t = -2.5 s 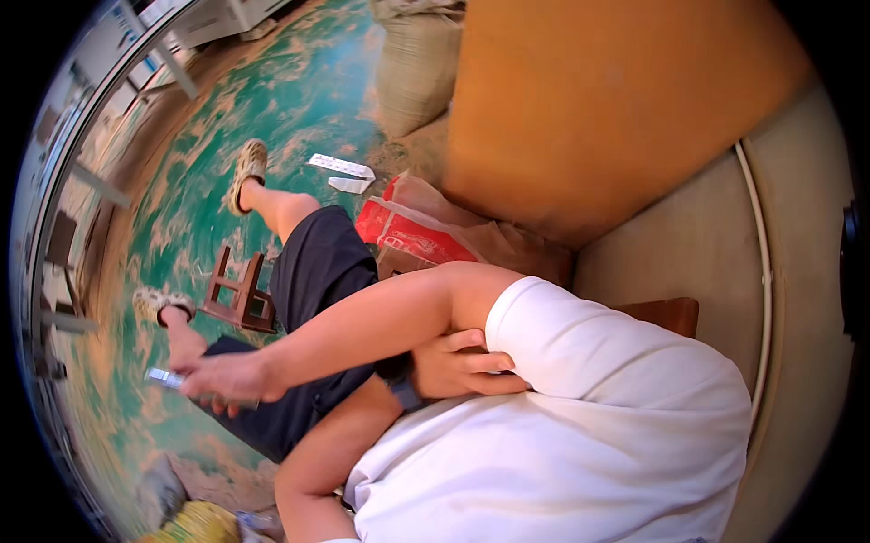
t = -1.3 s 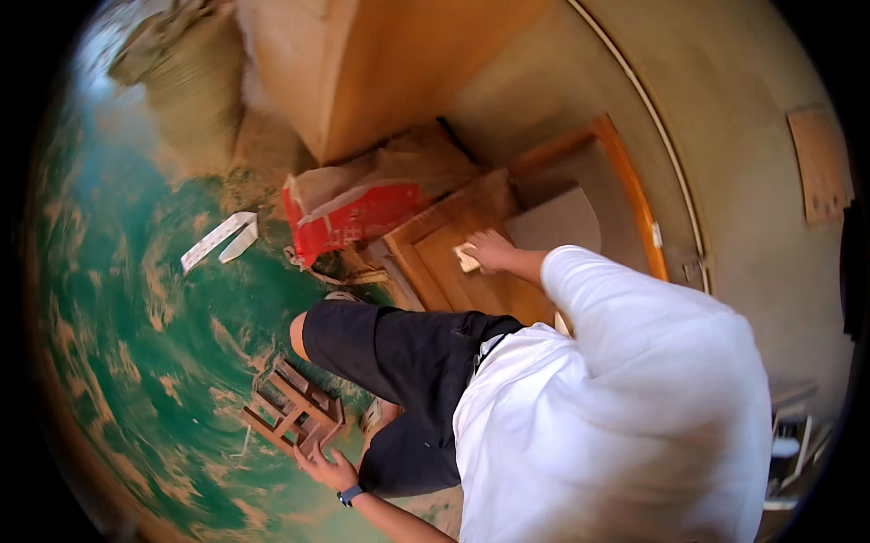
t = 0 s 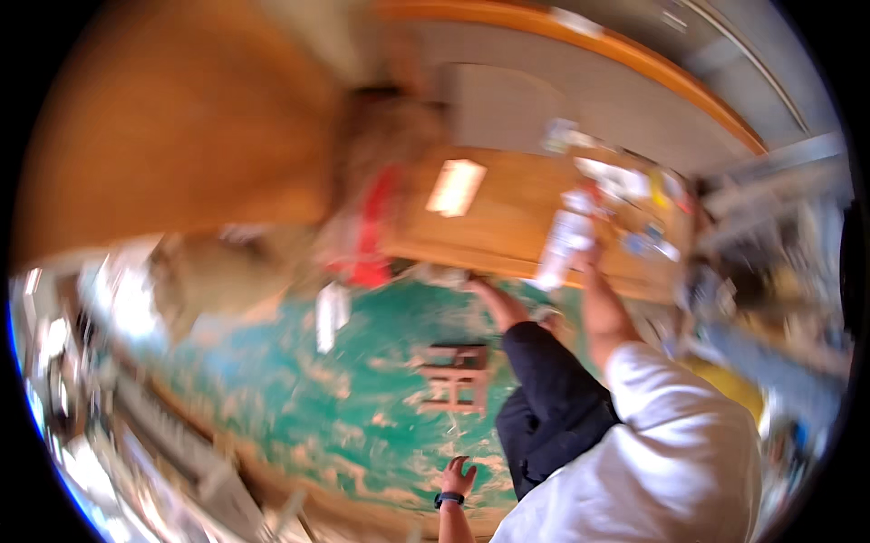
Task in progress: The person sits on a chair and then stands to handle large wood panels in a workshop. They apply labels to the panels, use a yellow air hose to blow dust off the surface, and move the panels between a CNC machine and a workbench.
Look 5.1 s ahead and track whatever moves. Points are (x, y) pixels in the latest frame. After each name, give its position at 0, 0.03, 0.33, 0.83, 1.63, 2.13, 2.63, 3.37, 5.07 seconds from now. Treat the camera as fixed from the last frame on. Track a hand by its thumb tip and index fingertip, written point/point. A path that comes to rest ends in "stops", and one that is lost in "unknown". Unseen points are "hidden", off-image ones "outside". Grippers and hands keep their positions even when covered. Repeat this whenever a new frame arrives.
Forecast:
roll of white printed labels: (563, 244) (594, 261) (554, 285) (323, 389) (175, 453) (157, 469) (156, 469) (151, 452) (127, 434)
left hand: (475, 467)/(467, 455) (474, 471)/(466, 460) (426, 442)/(416, 435) (334, 376)/(335, 373) (181, 468)/(181, 463) (176, 476)/(175, 472) (166, 470)/(160, 474) (182, 483)/(187, 483) unknown
right hand: (580, 259)/(592, 242) (585, 261)/(596, 246) (560, 290)/(553, 250) (325, 401)/(296, 411) (159, 431)/(165, 437) (137, 464)/(140, 465) (151, 473)/(153, 471) (147, 451)/(148, 447) (122, 432)/(125, 432)

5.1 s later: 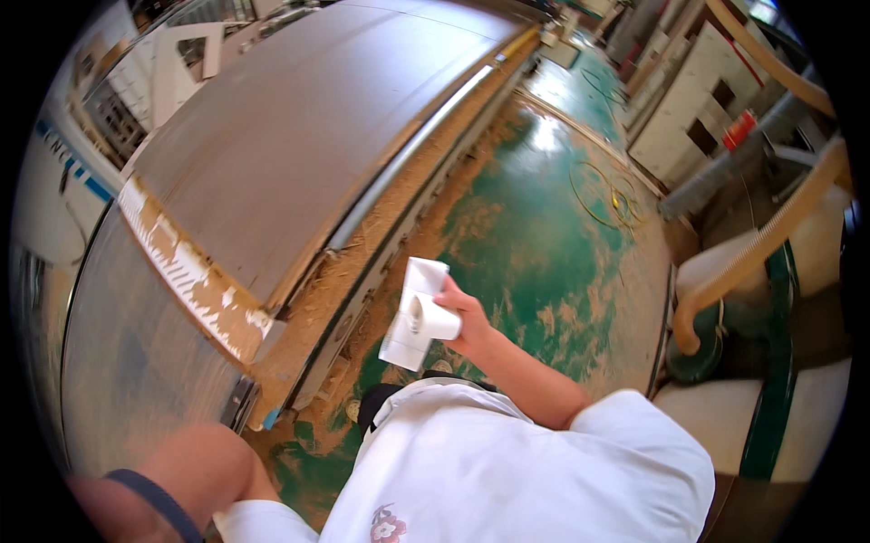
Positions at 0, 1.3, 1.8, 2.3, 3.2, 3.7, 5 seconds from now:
roll of white printed labels: (421, 315) (346, 286) (372, 298) (358, 242) (398, 242) (400, 237) (341, 255)
right hand: (440, 298)/(425, 268) (336, 247)/(336, 249) (334, 213)/(325, 206) (341, 217)/(326, 214) (398, 210)/(395, 207) (399, 205)/(398, 203) (496, 225)/(496, 226)

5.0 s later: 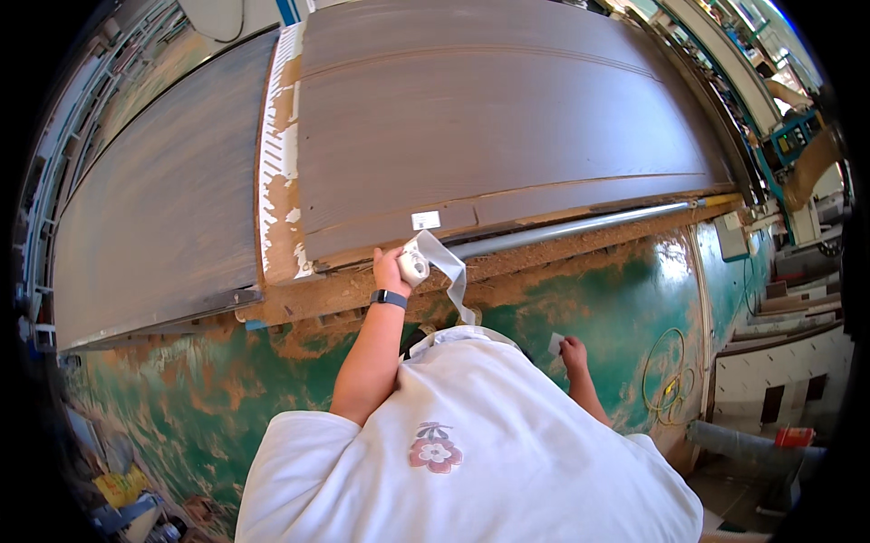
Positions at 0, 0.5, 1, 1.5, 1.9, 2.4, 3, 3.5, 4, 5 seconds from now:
roll of white printed labels: (416, 262) (376, 258) (349, 259) (425, 264) (454, 269) (447, 270) (487, 253) (636, 216) (619, 225) (618, 212)
white label sticker: (556, 343) (555, 360) (559, 341) (602, 255) (731, 182) (665, 132) (663, 151) stops
left hand: (402, 249)/(381, 247) (360, 243)/(366, 239) (331, 252)/(337, 247) (417, 247)/(424, 247) (462, 264)/(450, 254) (437, 250)/(439, 252) (481, 231)/(462, 226) (623, 211)/(607, 199) (600, 214)/(597, 208) (617, 202)/(595, 206)
right hand: (561, 344)/(562, 342) (558, 356)/(558, 353) (559, 343)/(559, 342) (607, 256)/(603, 256) (719, 174)/(714, 171) (666, 140)/(652, 135) (637, 146)/(641, 146) (641, 142)/(606, 155) (621, 184)/(614, 185) (598, 48)/(601, 45)

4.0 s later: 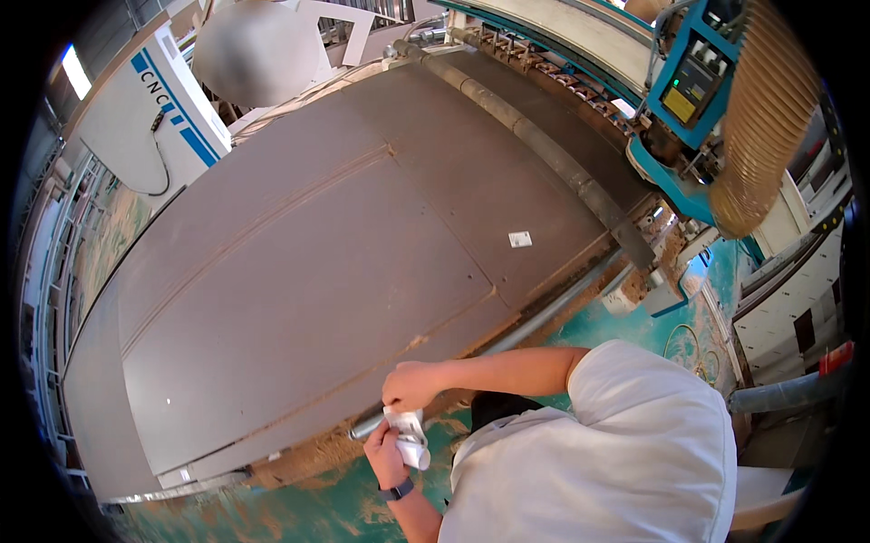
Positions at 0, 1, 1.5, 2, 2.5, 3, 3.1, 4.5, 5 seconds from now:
roll of white printed labels: (409, 440) (425, 410) (439, 448) outside outside outside outside (207, 482) (195, 478)
white label sticker: hidden (435, 118) (416, 133) stops
white label sticker: hidden hidden hidden hidden hidden hidden hidden (181, 270) (151, 299)
left hand: (393, 430)/(393, 421) (419, 402)/(404, 406) (421, 452)/(403, 447) outside outside outside outside (199, 479)/(199, 475) (185, 478)/(186, 473)
right hand: (395, 406)/(397, 399) (421, 135)/(429, 124) (410, 430)/(404, 433) outside outside outside outside (201, 264)/(208, 250) (193, 425)/(193, 402)

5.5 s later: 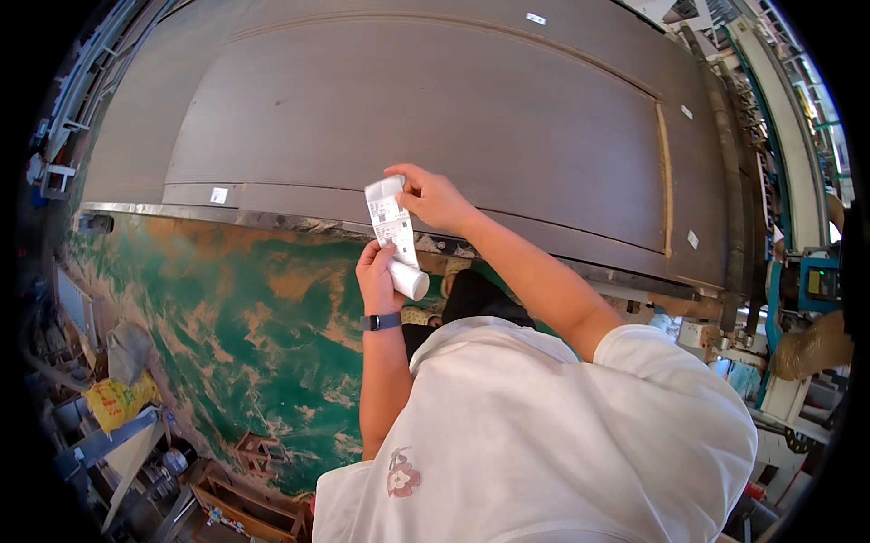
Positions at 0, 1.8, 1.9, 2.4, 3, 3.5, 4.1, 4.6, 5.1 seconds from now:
roll of white printed labels: (397, 242) (489, 409) (445, 472) outside outside outside hidden hidden hidden
left hand: (390, 244)/(389, 238) (483, 405)/(503, 399) (443, 471)/(465, 469) (403, 490)/(411, 487) (373, 538)/(380, 538) (300, 459)/(306, 454) (213, 418)/(217, 406) (176, 347)/(178, 340) (168, 216)/(172, 202)
right hand: (398, 194)/(393, 175) (466, 417)/(494, 417) (429, 464)/(451, 467) outside outside outside (315, 486)/(329, 482) (295, 429)/(309, 418) (245, 264)/(260, 247)

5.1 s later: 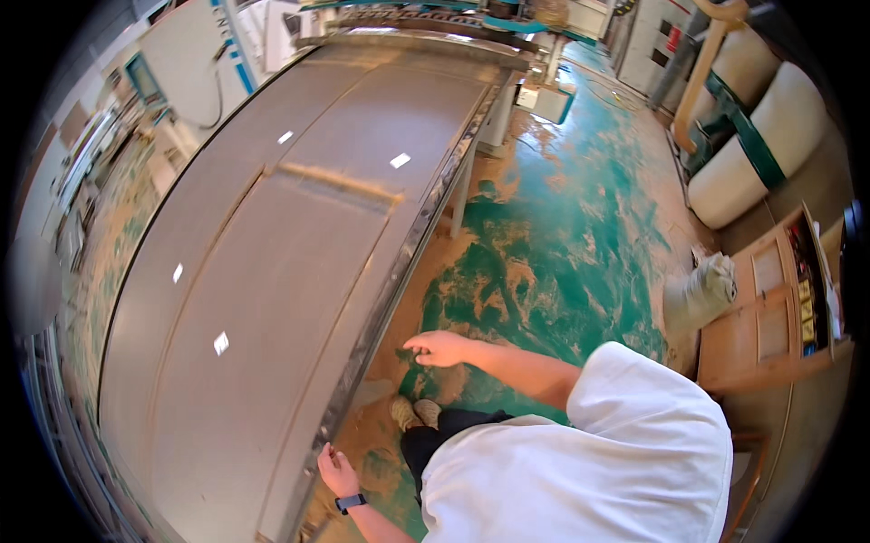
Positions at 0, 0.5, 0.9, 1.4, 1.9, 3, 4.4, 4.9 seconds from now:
long narrow wood strip: (333, 367) (333, 367) (333, 367) (328, 363) (342, 305) (319, 291) (358, 148) (354, 145)
left hand: (344, 455)/(332, 445) (393, 283)/(382, 266) (411, 245)/(378, 237) (387, 241)/(372, 254) (400, 200)/(386, 215) (259, 385)/(259, 385) (349, 171)/(345, 183) (450, 165)/(433, 160)
right hand: (425, 359)/(413, 344) (553, 350)/(557, 342) (546, 303)/(545, 297) (501, 183)/(494, 179) (420, 215)/(408, 212) (424, 174)/(430, 165) (491, 180)/(492, 178) (464, 115)/(461, 112)

